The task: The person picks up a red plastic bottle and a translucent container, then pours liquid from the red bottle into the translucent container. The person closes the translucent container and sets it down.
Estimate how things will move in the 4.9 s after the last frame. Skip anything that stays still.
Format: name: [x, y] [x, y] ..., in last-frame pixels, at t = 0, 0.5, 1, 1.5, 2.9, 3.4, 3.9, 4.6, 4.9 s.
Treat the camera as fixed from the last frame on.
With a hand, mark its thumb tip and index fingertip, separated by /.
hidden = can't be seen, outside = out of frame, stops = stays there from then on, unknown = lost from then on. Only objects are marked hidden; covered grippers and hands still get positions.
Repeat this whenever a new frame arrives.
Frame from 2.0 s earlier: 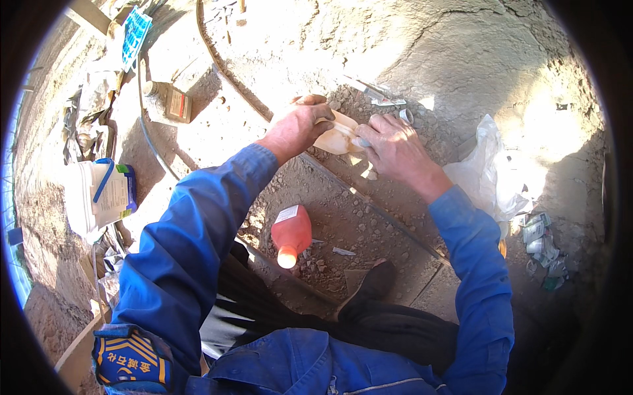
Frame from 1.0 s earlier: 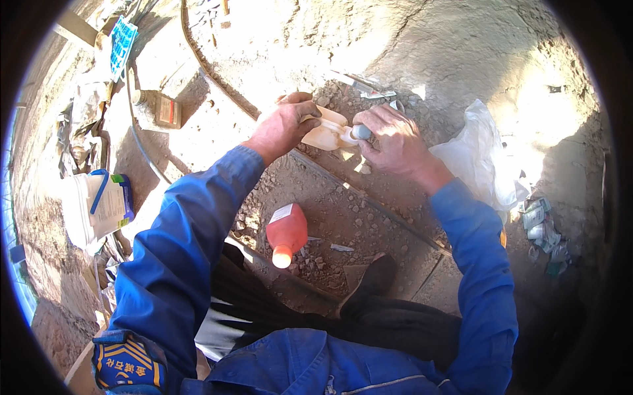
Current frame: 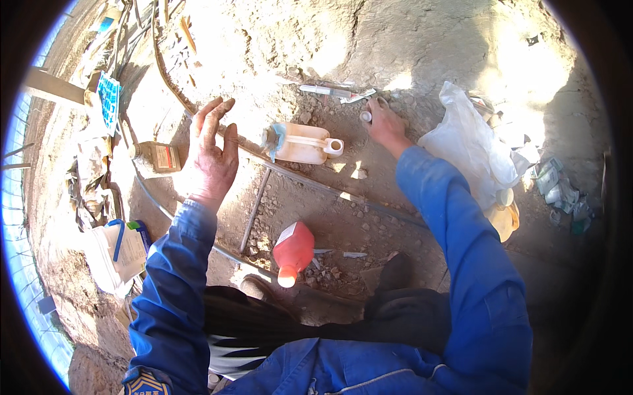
red plastic bottle: [293, 249] [293, 249] [288, 247] [312, 224] [311, 222] [309, 220] [309, 218] [310, 217] [300, 215]
red bottle cap: [287, 277] [287, 277] [307, 243] [331, 202] [336, 221] [337, 220] [337, 217] [337, 221] [361, 183]
left hand: [233, 126]/[233, 102] [216, 154]/[221, 131] [253, 236]/[271, 201] [308, 261]/[307, 199] [301, 255]/[312, 203] [301, 250]/[310, 199] [300, 250]/[310, 198] [300, 248]/[310, 197] [296, 245]/[301, 193]
right hand: [364, 121]/[369, 110] [376, 122]/[380, 108] [290, 281]/[288, 263] [310, 218]/[323, 209] [342, 231]/[331, 217] [346, 229]/[326, 212] [343, 229]/[330, 209] [344, 230]/[329, 220] [360, 196]/[354, 178]

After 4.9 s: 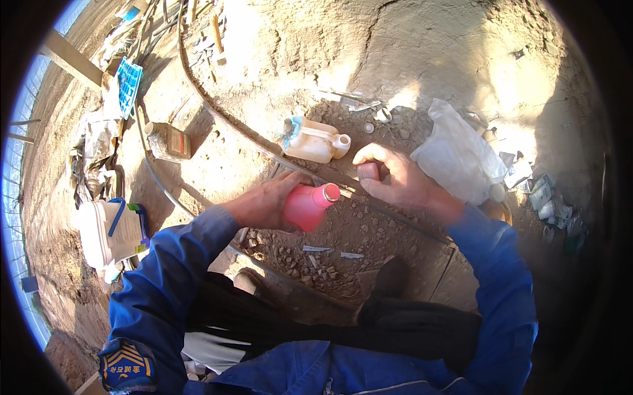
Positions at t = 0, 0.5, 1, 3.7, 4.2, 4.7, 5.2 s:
red plastic bottle: [307, 206] [296, 185] [305, 171] [397, 126] [368, 40] [390, 46] [387, 46]
translucent plastic container: [313, 141] [313, 141] [313, 141] [319, 135] [231, 140] [221, 131] [220, 117]
red bottle cap: [368, 172] [340, 218] hidden hidden hidden hidden hidden
left hand: [300, 231]/[311, 181] [298, 208]/[299, 154] [315, 201]/[301, 146] [312, 131]/[305, 116] [222, 130]/[209, 116] [214, 117]/[199, 101] [213, 105]/[201, 94]
right hand: [367, 184]/[363, 166] [339, 221]/[348, 219] [334, 223]/[341, 190] [401, 158]/[419, 113] [383, 69]/[391, 8] [408, 82]/[412, 17] [409, 82]/[409, 20]

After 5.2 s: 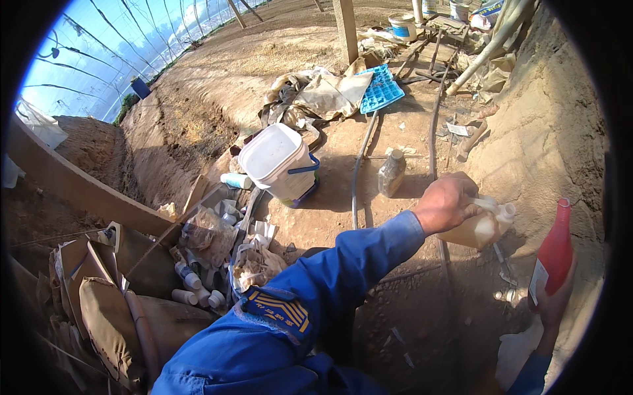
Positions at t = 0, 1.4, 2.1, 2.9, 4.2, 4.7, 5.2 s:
red plastic bottle: [553, 257] [554, 263] [552, 262] [551, 261] [541, 253] [541, 251] [537, 256]
translucent plastic container: [476, 224] [480, 228] [477, 228] [478, 228] [470, 236] [467, 236] [468, 242]
left hand: [476, 212]/[473, 195] [483, 212]/[477, 197] [480, 212]/[475, 198] [480, 213]/[475, 200] [477, 216]/[472, 203] [472, 216]/[466, 206] [476, 224]/[471, 209]
right hand: [544, 287]/[572, 250] [545, 292]/[571, 258] [544, 286]/[568, 255] [543, 282]/[566, 253] [540, 280]/[561, 242] stops

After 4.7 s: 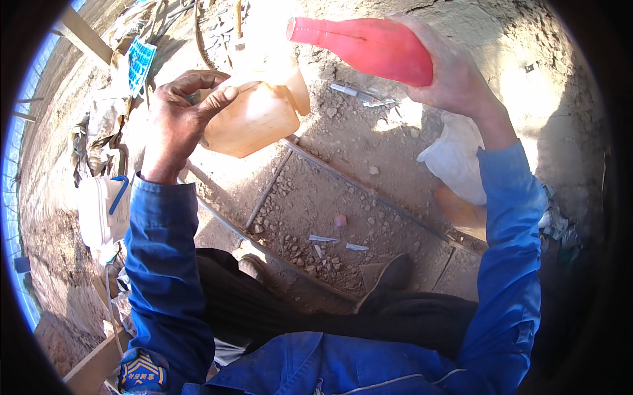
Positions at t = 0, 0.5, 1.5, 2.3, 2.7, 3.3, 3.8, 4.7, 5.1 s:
red plastic bottle: [374, 47] [374, 57] [382, 65] [388, 61] stops
translucent plastic container: [253, 114] [257, 118] [256, 118] [259, 124] stops
left hand: [234, 92]/[226, 88] [244, 95]/[232, 85] [253, 99]/[237, 89] [256, 100]/[240, 90] stops
right hand: [410, 75]/[392, 16] [413, 80]/[390, 23] [425, 83]/[392, 28] [434, 78]/[400, 26] [431, 82]/[396, 25] [436, 76]/[400, 25] [433, 75]/[395, 23] [440, 73]/[397, 21] [435, 76]/[398, 20]

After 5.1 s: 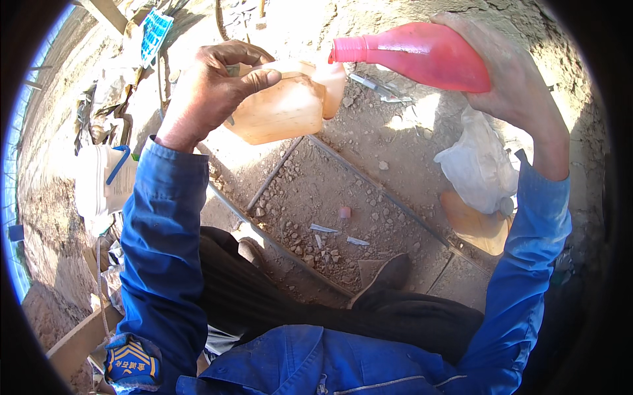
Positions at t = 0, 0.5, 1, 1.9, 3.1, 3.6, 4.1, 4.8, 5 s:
red plastic bottle: [421, 55] [421, 54] [413, 50] [410, 52] [409, 51] [406, 57] [414, 58] [414, 58] [420, 60]
translucent plastic container: [282, 104] [281, 102] [275, 102] [291, 101] [289, 94] [268, 92] [259, 92] [265, 93] [272, 91]
left hand: [282, 77]/[265, 65] [279, 77]/[263, 65] [274, 75]/[261, 65] [252, 71]/[246, 61] [257, 74]/[249, 66] [273, 77]/[261, 67] [273, 78]/[260, 64] [276, 75]/[263, 63] [277, 69]/[266, 61]
right hand: [464, 79]/[438, 19] [462, 76]/[437, 18] [442, 55]/[451, 60] [469, 88]/[448, 33] [431, 84]/[424, 31] [449, 82]/[424, 25] [453, 79]/[428, 23] [454, 85]/[431, 23] [454, 88]/[435, 27]

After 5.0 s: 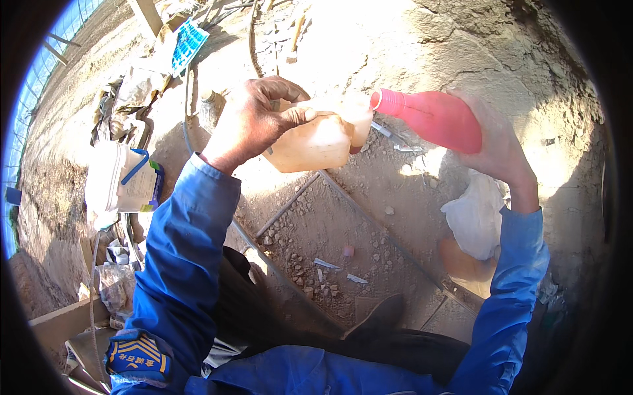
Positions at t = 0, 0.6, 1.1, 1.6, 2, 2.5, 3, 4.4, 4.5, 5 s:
red plastic bottle: [435, 118] [460, 128] [448, 196] [424, 204] [411, 211] [361, 229] [349, 226] [345, 199] [347, 199] [367, 216]
translucent plastic container: [313, 138] [346, 151] [355, 154] [359, 155] stops
red bottle cap: [348, 251] [348, 251] [348, 251] [348, 251] [348, 251] hidden hidden [372, 220] [373, 219] [430, 203]
left hand: [312, 115]/[301, 104] [347, 136]/[339, 127] [351, 149]/[351, 140] [353, 153]/[354, 140] [378, 202]/[388, 145] [344, 256]/[355, 202] [336, 245]/[343, 200] [335, 221]/[335, 179] [337, 222]/[337, 179] [348, 235]/[360, 191]
right hand: [462, 145]/[452, 89] [458, 164]/[470, 113] [431, 213]/[456, 181] [409, 217]/[434, 194] [396, 227]/[422, 199] [353, 255]/[375, 208] [402, 178]/[409, 164] [357, 240]/[357, 231] [368, 232]/[369, 220] [427, 215]/[425, 198]

